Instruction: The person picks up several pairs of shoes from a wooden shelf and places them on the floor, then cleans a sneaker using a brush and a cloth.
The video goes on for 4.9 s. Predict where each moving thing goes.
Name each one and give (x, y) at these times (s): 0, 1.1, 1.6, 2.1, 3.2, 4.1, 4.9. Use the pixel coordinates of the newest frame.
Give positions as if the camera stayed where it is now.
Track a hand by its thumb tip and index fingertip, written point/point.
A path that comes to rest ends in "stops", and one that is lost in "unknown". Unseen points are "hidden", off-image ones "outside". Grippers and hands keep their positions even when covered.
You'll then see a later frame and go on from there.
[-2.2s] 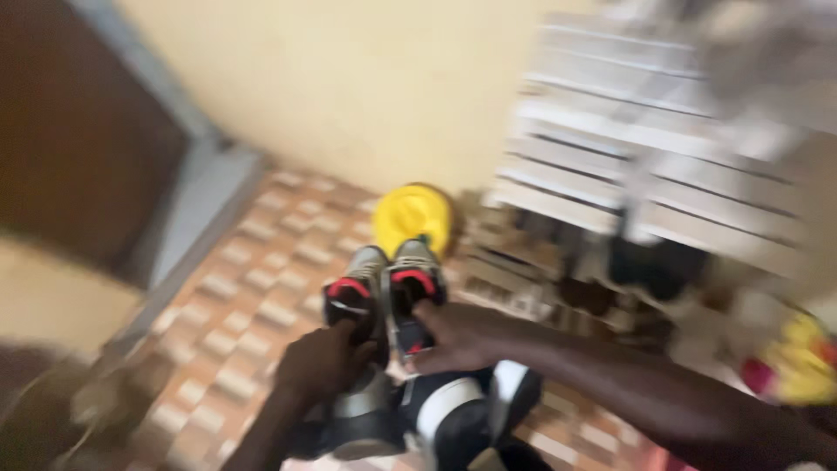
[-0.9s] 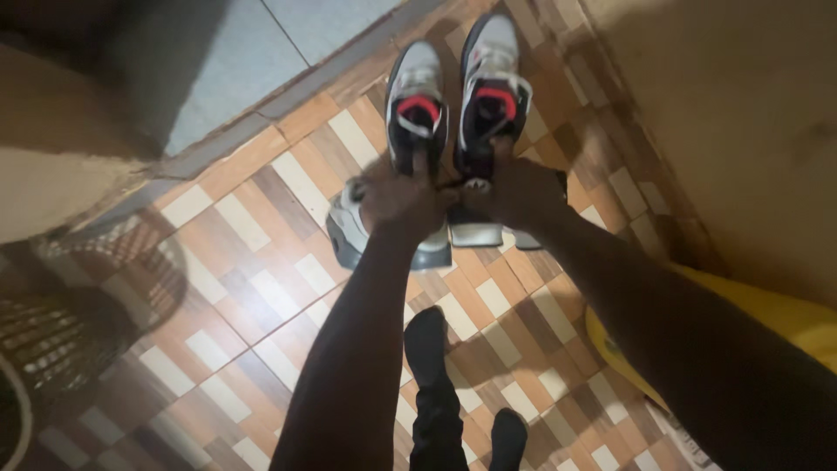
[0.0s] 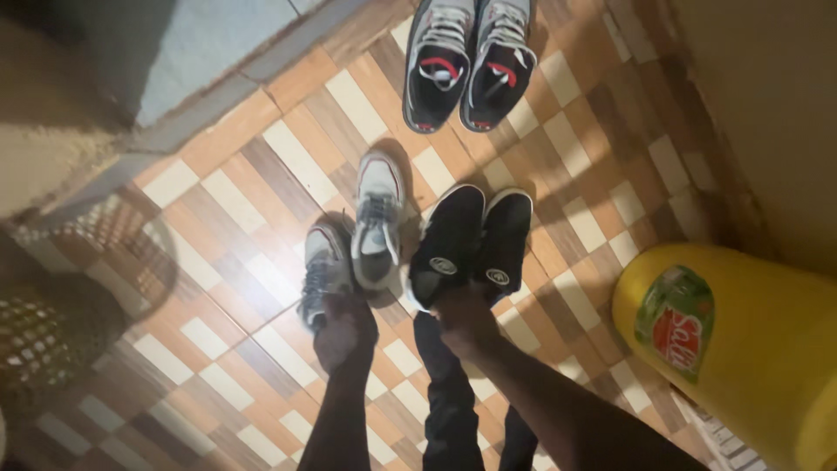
light grey sneaker: (324, 268) (389, 319) stops
black sneaker with white stripes: (446, 246) (484, 218) stops
black sneaker with white stripes: (502, 246) (546, 214) stops
pair of brown sandals with black straps: outside outside outside outside outside outside (433, 434)
left hand: (360, 301)/(351, 297) outside outside outside outside outside outside
right hand: (443, 320)/(436, 309) outside unknown

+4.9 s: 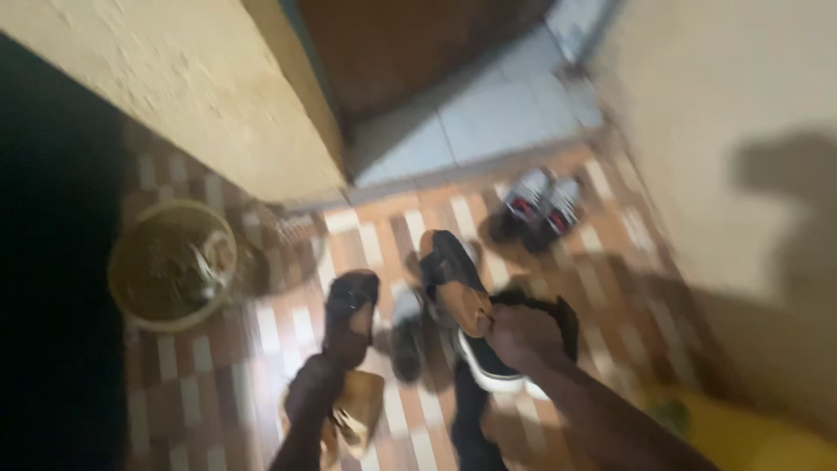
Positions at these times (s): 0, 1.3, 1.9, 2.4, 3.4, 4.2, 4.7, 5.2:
tan chunky sneaker: (303, 419) (315, 299) stops
tan chunky sneaker: (356, 408) (360, 241) stops
black patterned sandal with white sole: (490, 351) (539, 199) (534, 218) (526, 243) stops
black patterned sandal with white sole: (549, 338) (606, 232) (573, 236) (553, 262) stops
pair of brown sandals with black straps: (403, 298) (338, 185) stops
left hand: (333, 362)/(328, 369) (469, 288)/(462, 285) (473, 298)/(466, 297) (476, 319)/(476, 314) outside unknown
right hand: (485, 320)/(499, 327) (573, 253)/(577, 252) (544, 275)/(546, 272) (530, 334)/(530, 329) outside unknown

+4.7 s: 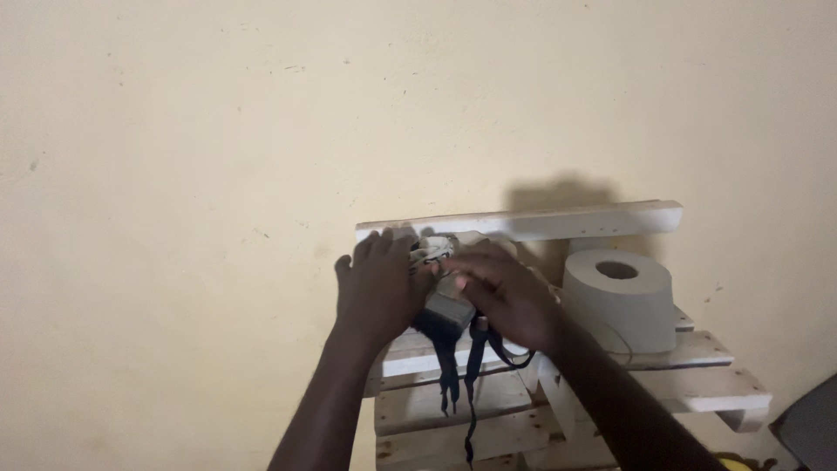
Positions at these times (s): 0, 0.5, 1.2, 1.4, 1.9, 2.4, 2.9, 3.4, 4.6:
white and navy cloth: (429, 251) (428, 255) (424, 238) (419, 229) (298, 312) outside outside outside outside
paintbrush with green-tipped wooden handle: (449, 304) (445, 308) (454, 267) (452, 255) (517, 242) outside outside outside outside
left hand: (429, 272)/(406, 240) (428, 276)/(407, 247) (414, 254)/(411, 241) (408, 246)/(403, 228) (283, 311)/(266, 293) outside outside outside outside
right hand: (459, 284)/(445, 265) (444, 285)/(465, 266) (441, 279)/(468, 219) (440, 264)/(436, 254) (492, 211)/(495, 219) outside outside outside outside

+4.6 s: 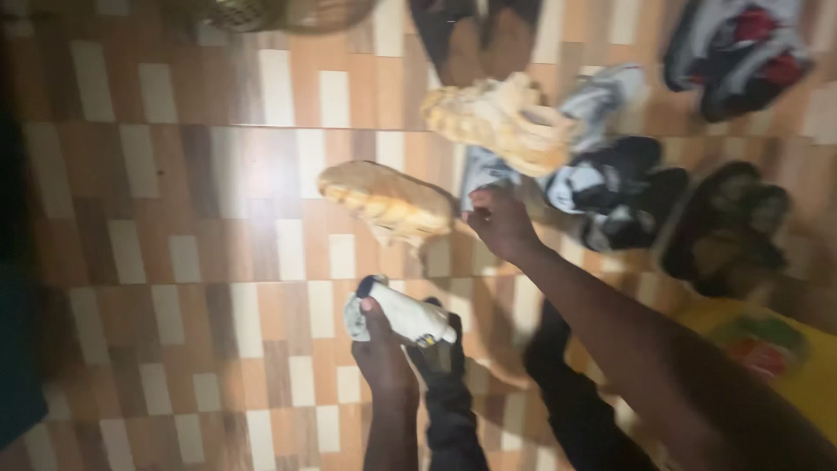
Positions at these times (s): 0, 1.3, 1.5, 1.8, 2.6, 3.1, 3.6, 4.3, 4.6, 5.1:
light grey sneaker: (487, 177) (446, 251) (404, 257) (363, 278) stops
black sneaker with white stripes: (634, 216) (634, 216) (634, 216) (634, 216) (634, 216) (634, 216) (613, 213) (451, 332) (228, 325) (250, 242)
tan chunky sneaker: (500, 122) (500, 122) (500, 122) (500, 122) (481, 202) (322, 232) stops
white and navy cloth: (396, 315) (342, 320) (346, 322) (357, 302) (370, 315) (412, 296) (490, 278) (324, 342) (212, 442) (199, 420)
paintbrush with green-tipped wooden handle: (432, 356) (380, 332) (372, 350) (386, 336) (397, 370) (430, 349) (498, 315) (353, 407) (283, 467) (258, 429)
left hand: (368, 307)/(377, 297) (330, 307)/(333, 301) (350, 315)/(331, 304) (360, 296)/(356, 291) (368, 301)/(366, 297) (409, 287)/(408, 287) (494, 271)/(484, 263) (319, 332)/(308, 333) (182, 441)/(208, 424) (174, 423)/(201, 405)
right hand: (465, 220)/(471, 202) (436, 273)/(445, 246) (400, 298)/(400, 276) (429, 286)/(433, 267) (485, 245)/(484, 241) (451, 314)/(446, 304) (565, 254)/(579, 230) (470, 345)/(469, 327) (317, 393)/(286, 369) (292, 286)/(280, 277)

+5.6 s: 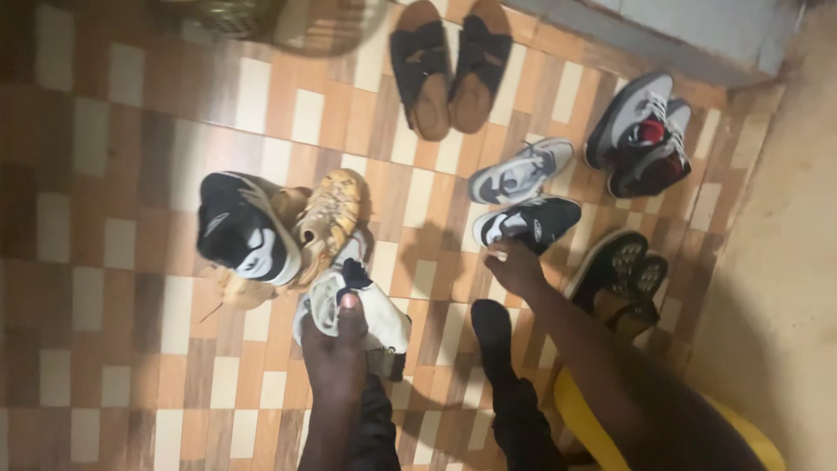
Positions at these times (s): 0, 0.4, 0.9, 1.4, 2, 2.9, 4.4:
black sneaker with white stripes: (527, 224) (557, 228) (415, 356) (225, 357) (243, 305) stops
white and navy cloth: (353, 306) (358, 312) (274, 422) outside (280, 396) (403, 347) (431, 332)
paintbrush with green-tipped wooden handle: (386, 356) (383, 365) (319, 451) outside (314, 428) (434, 373) (464, 369)
left hand: (347, 298)/(336, 291) (344, 306)/(349, 305) (253, 425)/(252, 417) outside (267, 394)/(275, 380) (391, 339)/(388, 330) (421, 326)/(425, 331)
right hand: (486, 259)/(491, 248) (503, 251)/(508, 253) (435, 383)/(425, 344) (279, 356)/(281, 354) (414, 367)/(415, 353) (503, 213)/(510, 199) (535, 331)/(539, 326)

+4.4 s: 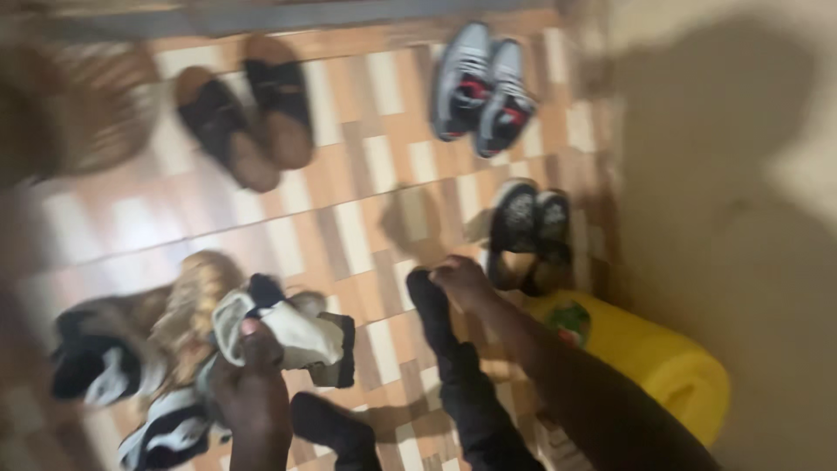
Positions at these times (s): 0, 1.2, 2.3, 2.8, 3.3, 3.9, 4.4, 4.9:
black patterned sandal with white sole: (511, 233) (308, 254) (187, 332) stops
black patterned sandal with white sole: (551, 242) (551, 242) (551, 242) (518, 230) (514, 253) (162, 190) outside (91, 199)
pair of brown sandals with black straps: (246, 113) (246, 113) (246, 113) (246, 113) (246, 113) (246, 113) (246, 113) (259, 30)
white and navy cloth: (275, 327) (201, 417) (417, 272) (479, 252) (413, 298) (90, 421) outside (49, 216)
paintbrush with green-tipped wooden handle: (330, 353) (246, 461) (447, 303) (499, 291) (447, 331) hidden hidden (118, 277)
left hand: (253, 326)/(269, 329) (171, 416)/(181, 398) (405, 262)/(405, 269) (475, 237)/(465, 249) (400, 287)/(399, 295) (24, 462)/(69, 421) outside outside/(16, 191)
right hand: (438, 276)/(444, 269) (304, 306)/(306, 289) (492, 267)/(497, 262) (479, 286)/(483, 275) (505, 259)/(509, 251) (197, 258)/(167, 205) outside (252, 105)/(260, 80)

